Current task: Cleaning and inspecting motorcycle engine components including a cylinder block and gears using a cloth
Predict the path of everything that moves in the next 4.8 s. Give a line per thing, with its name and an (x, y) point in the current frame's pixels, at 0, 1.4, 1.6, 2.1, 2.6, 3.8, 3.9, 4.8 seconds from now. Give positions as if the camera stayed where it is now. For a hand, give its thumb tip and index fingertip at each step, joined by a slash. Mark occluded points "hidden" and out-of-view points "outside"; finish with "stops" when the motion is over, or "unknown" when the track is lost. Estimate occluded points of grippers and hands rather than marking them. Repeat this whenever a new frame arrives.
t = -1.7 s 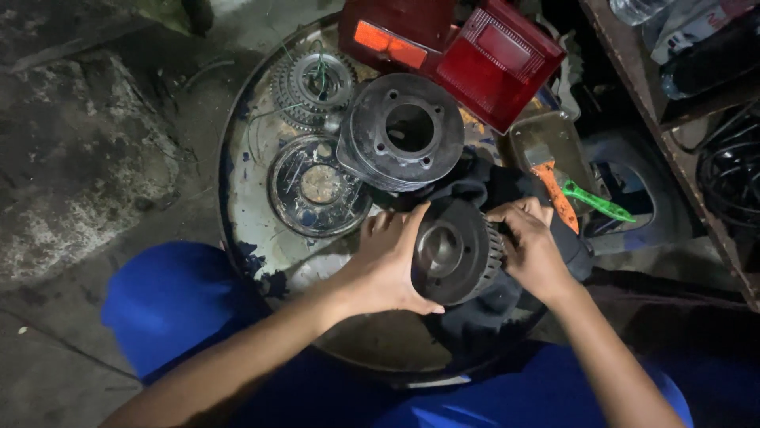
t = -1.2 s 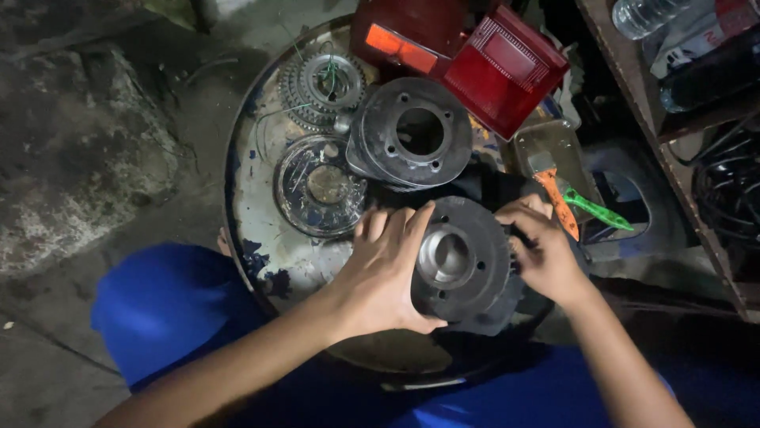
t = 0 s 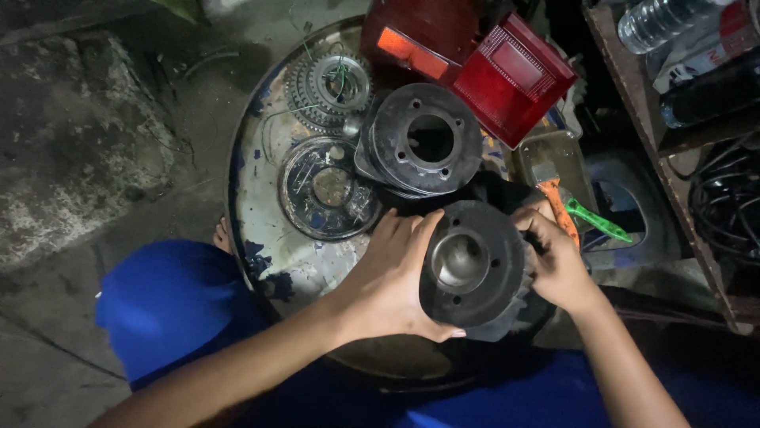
finned cylinder head with spark plug: (475, 264) (456, 264) (457, 264) (455, 268) (456, 268) (456, 261) stops
black cloth: (530, 256) (519, 259) (516, 257) (515, 263) (516, 266) (535, 263) stops
left hand: (455, 339)/(442, 216) (428, 321)/(440, 204) (431, 321)/(441, 202) (436, 326)/(454, 217) (429, 321)/(465, 213) (445, 314)/(457, 199) stops
right hand: (517, 233)/(509, 241) (491, 250)/(500, 247) (491, 251)/(502, 248) (483, 252)/(497, 249) (483, 254)/(499, 250) (501, 299)/(500, 289) (497, 308)/(500, 291) (490, 299)/(485, 296)

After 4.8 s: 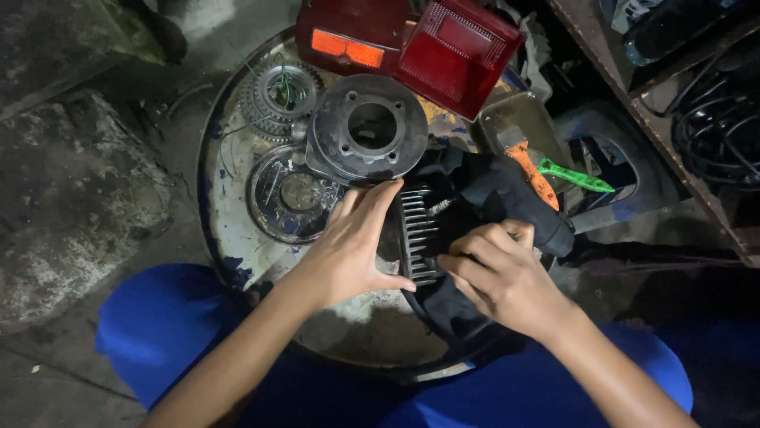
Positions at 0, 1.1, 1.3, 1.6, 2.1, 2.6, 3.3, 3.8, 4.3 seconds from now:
finned cylinder head with spark plug: (412, 239) (399, 238) (380, 239) (379, 246) (378, 250) (376, 249) (377, 249) (376, 244) (374, 251)
left hand: (409, 291)/(399, 181) (376, 297)/(367, 189) (362, 298)/(341, 187) (361, 302)/(331, 203) (359, 300)/(336, 201) (355, 300)/(338, 207) (361, 230)/(351, 203) (354, 222)/(355, 209) (345, 224)/(333, 214)
right hand: (444, 269)/(442, 267) (476, 249)/(481, 242) (469, 244)/(473, 238) (466, 239)/(467, 240) (458, 243)/(462, 241) (449, 241)/(449, 239) (423, 217)/(422, 210) (409, 211)/(419, 220) (412, 214)/(424, 225)

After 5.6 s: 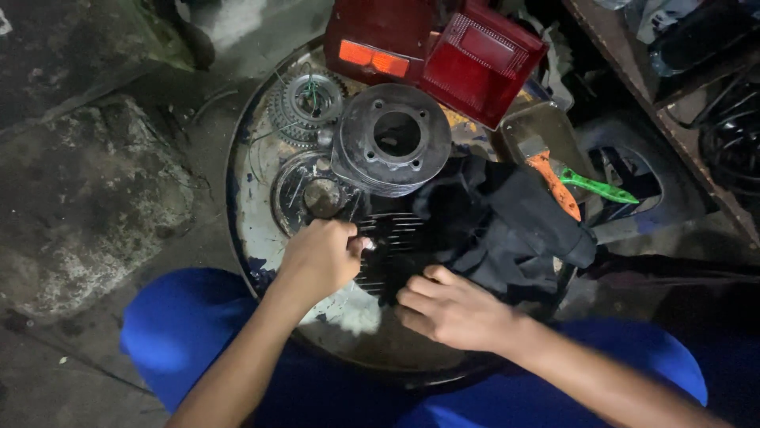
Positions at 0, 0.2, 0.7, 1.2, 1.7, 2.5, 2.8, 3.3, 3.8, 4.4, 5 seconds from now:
finned cylinder head with spark plug: (387, 256) (389, 255) (389, 241) (382, 235) (383, 235) (383, 237) (383, 239) (380, 237) (380, 236) (382, 239) (386, 243)
left hand: (360, 245)/(349, 257) (359, 243)/(349, 253) (367, 219)/(360, 229) (366, 215)/(358, 226) (370, 218)/(343, 228) (369, 216)/(346, 230) (370, 221)/(354, 229) (361, 215)/(343, 230) (359, 217)/(342, 228) (363, 216)/(342, 230) (358, 214)/(337, 221)
right hand: (394, 314)/(404, 315) (400, 307)/(411, 307) (388, 296)/(399, 297) (377, 291)/(388, 290) (370, 288)/(385, 292) (386, 293)/(401, 295) (380, 297)/(386, 297) (373, 293)/(376, 294) (374, 289)/(376, 291) (375, 295)/(383, 292) (408, 295)/(413, 293)

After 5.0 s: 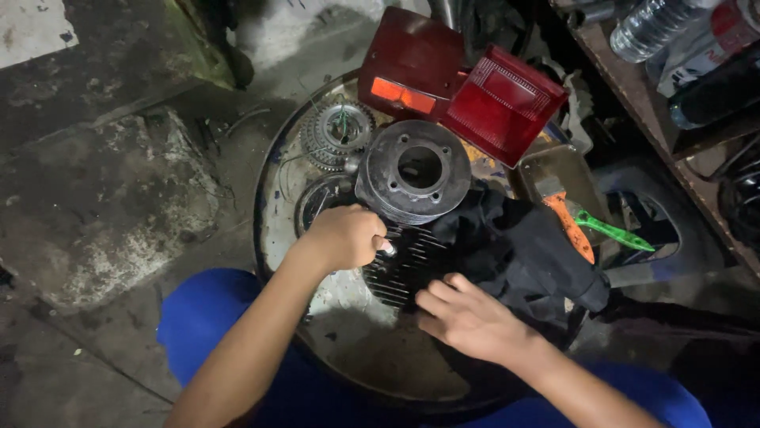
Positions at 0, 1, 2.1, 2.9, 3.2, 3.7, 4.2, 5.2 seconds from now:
left hand: (376, 237)/(357, 243) (377, 241)/(373, 252) (367, 260)/(361, 255) (378, 243)/(382, 245) stops
right hand: (419, 321)/(424, 319) (421, 264)/(424, 266) (417, 268)/(424, 270) (444, 278)/(452, 288) (439, 280)/(433, 282) (449, 280)/(444, 273) (450, 296)/(451, 291) (444, 291)/(435, 280)

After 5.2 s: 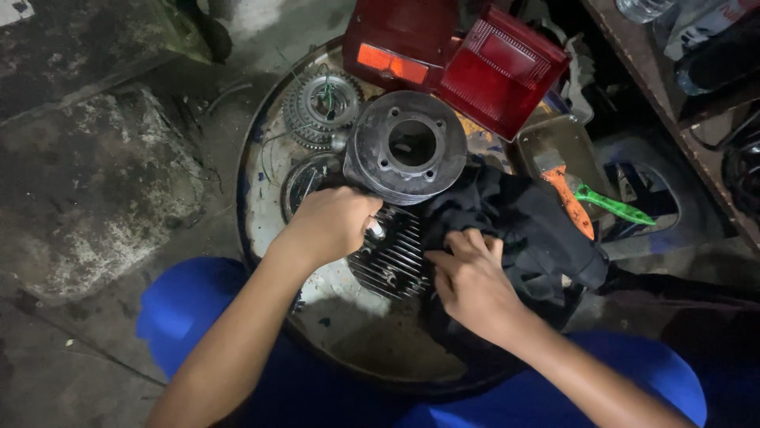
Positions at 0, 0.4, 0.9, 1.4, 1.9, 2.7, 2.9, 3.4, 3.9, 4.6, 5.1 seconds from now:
right hand: (440, 272)/(430, 260) (446, 277)/(429, 272) (452, 276)/(433, 272) (447, 275)/(440, 282) (443, 268)/(450, 293) (445, 280)/(441, 283) (444, 279)/(441, 283) (445, 279)/(439, 285) (446, 279)/(428, 274) (446, 276)/(427, 267) (448, 284)/(435, 276)

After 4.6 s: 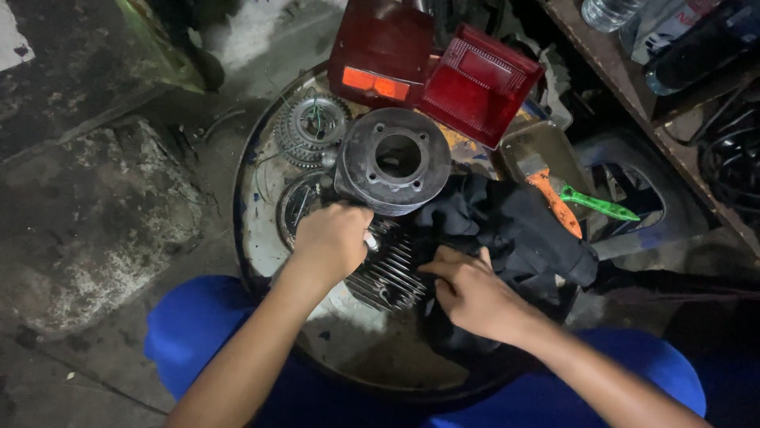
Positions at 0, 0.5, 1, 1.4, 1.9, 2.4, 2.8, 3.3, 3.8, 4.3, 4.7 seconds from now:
left hand: (359, 235)/(364, 233) (357, 237)/(365, 234) (362, 234)/(365, 232) (362, 236)/(366, 234) (363, 236)/(366, 233) (349, 242)/(360, 236) (352, 240)/(362, 232) (350, 240)/(363, 235) (371, 240)/(383, 236) (383, 241)/(389, 237) (371, 247)/(386, 244)
right hand: (439, 282)/(421, 274) (442, 290)/(429, 283) (443, 290)/(427, 280) (446, 287)/(435, 285) (439, 293)/(429, 290) (444, 296)/(420, 278) (434, 296)/(417, 279) (433, 301)/(425, 289) (411, 348)/(413, 336) (411, 331)/(415, 329) (448, 311)/(435, 293)

